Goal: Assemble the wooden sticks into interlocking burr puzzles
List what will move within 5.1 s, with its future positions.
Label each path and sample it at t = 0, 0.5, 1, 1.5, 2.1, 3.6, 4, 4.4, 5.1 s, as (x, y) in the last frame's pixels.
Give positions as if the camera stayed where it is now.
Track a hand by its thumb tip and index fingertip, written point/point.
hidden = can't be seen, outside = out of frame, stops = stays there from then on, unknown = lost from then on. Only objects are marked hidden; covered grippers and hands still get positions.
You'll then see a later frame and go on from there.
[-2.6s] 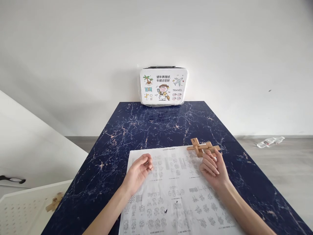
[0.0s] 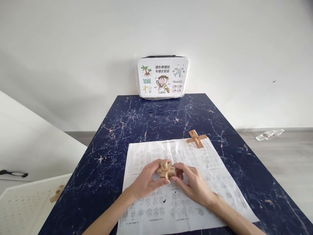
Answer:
light notched wooden block marked 3: (168, 170) (168, 171) (168, 175) (170, 174) (172, 171) (166, 182) (164, 190) (170, 161) (162, 165)
light notched wooden block: (165, 170) (165, 171) (166, 175) (168, 175) (167, 172) (151, 154) (151, 154) (151, 154) (153, 157)
light notched wooden block: (165, 170) (165, 171) (166, 173) (166, 175) (167, 172) (161, 171) (161, 178) (146, 163) (147, 163)
left hand: (172, 180)/(173, 166) (172, 179)/(174, 173) (175, 189)/(173, 168) (175, 194)/(172, 164) (174, 186)/(169, 161) (163, 169)/(164, 172) (160, 166)/(156, 174) (143, 149)/(143, 155) (159, 166)/(158, 149)
right hand: (174, 176)/(173, 172) (175, 177)/(169, 173) (173, 179)/(174, 181) (171, 173)/(183, 183) (174, 169)/(185, 180) (171, 188)/(177, 191) (174, 196)/(167, 187) (176, 167)/(173, 162) (171, 175)/(164, 167)

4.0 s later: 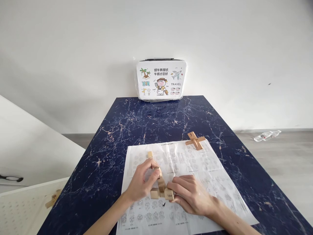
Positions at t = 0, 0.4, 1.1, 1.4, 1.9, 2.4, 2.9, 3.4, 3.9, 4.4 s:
light notched wooden block marked 3: (163, 194) (169, 164) (162, 168) (158, 169) (145, 157) (140, 155) (135, 152) stops
light notched wooden block: (150, 156) (150, 156) (152, 160) hidden hidden hidden (132, 155) stops
light notched wooden block: (160, 181) (145, 166) (146, 165) hidden hidden hidden (129, 158) stops
brown slotted wooden slat marked 7: (195, 140) (195, 140) (195, 140) (195, 140) (195, 140) (195, 140) (195, 140) (191, 142) (171, 168) (170, 182)
brown slotted wooden slat: (195, 140) (195, 140) (195, 140) (195, 140) (195, 140) (195, 140) (195, 140) (191, 142) (170, 167) (169, 182)
brown slotted wooden slat: (195, 141) (195, 141) (195, 141) (195, 141) (195, 141) (195, 141) (195, 141) (192, 142) (170, 167) (169, 183)
left hand: (159, 169)/(155, 177) (142, 152)/(143, 158) (158, 169)/(157, 152) (165, 183)/(163, 157) (150, 158)/(147, 147) (150, 159)/(151, 153) (158, 168)/(161, 171) (158, 169)/(162, 171) (162, 176)/(163, 157) (172, 212)/(172, 162)
right hand: (173, 200)/(167, 190) (176, 170)/(172, 164) (171, 178)/(163, 170) (170, 180)/(162, 169) (172, 177)/(163, 168) (186, 155)/(182, 154) (198, 143)/(193, 146) (192, 147)/(191, 154) (175, 172)/(187, 184) (177, 186)/(186, 200)

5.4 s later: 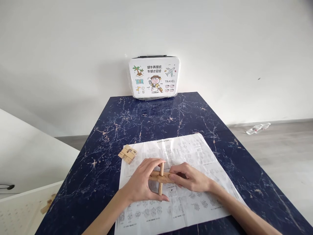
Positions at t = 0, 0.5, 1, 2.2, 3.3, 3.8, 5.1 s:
brown slotted wooden slat: (161, 178) (160, 176) (158, 175) (161, 169) (166, 164) (166, 163) (166, 156)
brown slotted wooden slat: (161, 179) (160, 178) (161, 175) (162, 170) (154, 167) (154, 167) (159, 168)
left hand: (171, 204)/(167, 163) (170, 204)/(164, 161) (170, 200)/(164, 163) (168, 197)/(163, 160) (167, 190)/(156, 155) (167, 189)/(155, 155) (169, 191)/(159, 154)
right hand: (169, 176)/(177, 185) (168, 175)/(168, 182) (165, 182)/(162, 169) (169, 172)/(166, 168) (170, 168)/(167, 162) (170, 169)/(167, 161) (171, 173)/(168, 163)

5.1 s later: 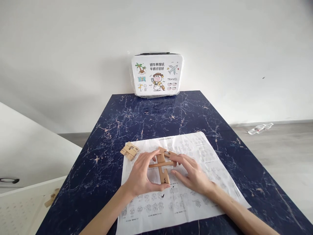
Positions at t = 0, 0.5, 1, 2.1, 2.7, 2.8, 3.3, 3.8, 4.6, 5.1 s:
brown slotted wooden slat marked 7: (163, 170) (165, 177) (164, 175) (157, 162) (156, 159) (156, 161) (143, 163) (138, 164) (129, 166) (129, 166)
brown slotted wooden slat: (167, 153) (167, 153) (167, 153) (167, 153) (164, 155) (161, 158) (151, 166) (147, 164) (138, 162) (138, 162)
brown slotted wooden slat: (161, 164) (163, 164) (166, 160) (175, 147) (170, 152) (167, 156) (159, 172) (154, 169) (145, 164) (145, 164)
left hand: (171, 187)/(161, 151) (172, 202)/(164, 154) (161, 171)/(171, 167) (158, 162)/(157, 168) (158, 161)/(149, 173) (158, 161)/(152, 169) (167, 181)/(165, 167) (160, 168)/(154, 176) (165, 175)/(158, 184) (165, 175)/(158, 184)
right hand: (173, 170)/(169, 160) (173, 164)/(173, 164) (174, 164)/(175, 166) (181, 149)/(183, 154) (175, 156)/(171, 151) (173, 159)/(168, 154) (170, 167)/(165, 167) stops

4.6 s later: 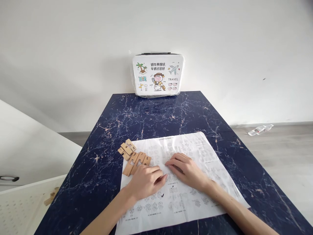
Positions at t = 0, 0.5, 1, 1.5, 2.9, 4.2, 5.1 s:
light notched wooden block: (124, 153) (124, 153) (124, 153) (124, 153) (124, 153) (126, 146) (120, 144)
left hand: (165, 174)/(158, 184) (165, 175)/(158, 184) (166, 174)/(158, 184) (165, 175)/(158, 184) (165, 175)/(158, 184) (132, 142)/(133, 140) (124, 146)/(124, 140)

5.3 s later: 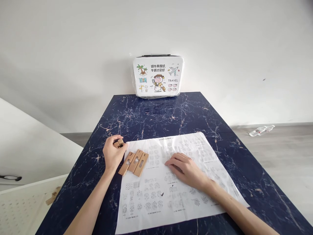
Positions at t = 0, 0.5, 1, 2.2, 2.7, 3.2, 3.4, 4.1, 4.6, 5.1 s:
light notched wooden block marked 3: (131, 145) (131, 145) (131, 145) (131, 145) (164, 169) (168, 168) (170, 167) (175, 162) (171, 154) (171, 158)
light notched wooden block: (128, 148) (128, 148) (128, 148) (128, 148) (159, 169) stops
light notched wooden block: (118, 143) (154, 168) (154, 168) (153, 175) (153, 171) (154, 169) (156, 167) (159, 158) (153, 163) (151, 159)
left hand: (124, 144)/(122, 139) (158, 172)/(159, 164) (158, 171)/(162, 166) (162, 193)/(166, 155) (162, 181)/(164, 154) (163, 183)/(159, 159) (164, 183)/(160, 157) (157, 162)/(155, 151) (153, 152)/(157, 158) (152, 154)/(157, 151)
right hand: (170, 165)/(165, 166) (170, 164)/(166, 166) (171, 164)/(165, 166) (166, 187)/(162, 157) (167, 177)/(163, 159) (168, 177)/(166, 159) (170, 176)/(169, 161) (171, 166)/(172, 163) (178, 159)/(168, 153) (175, 159)/(172, 161)

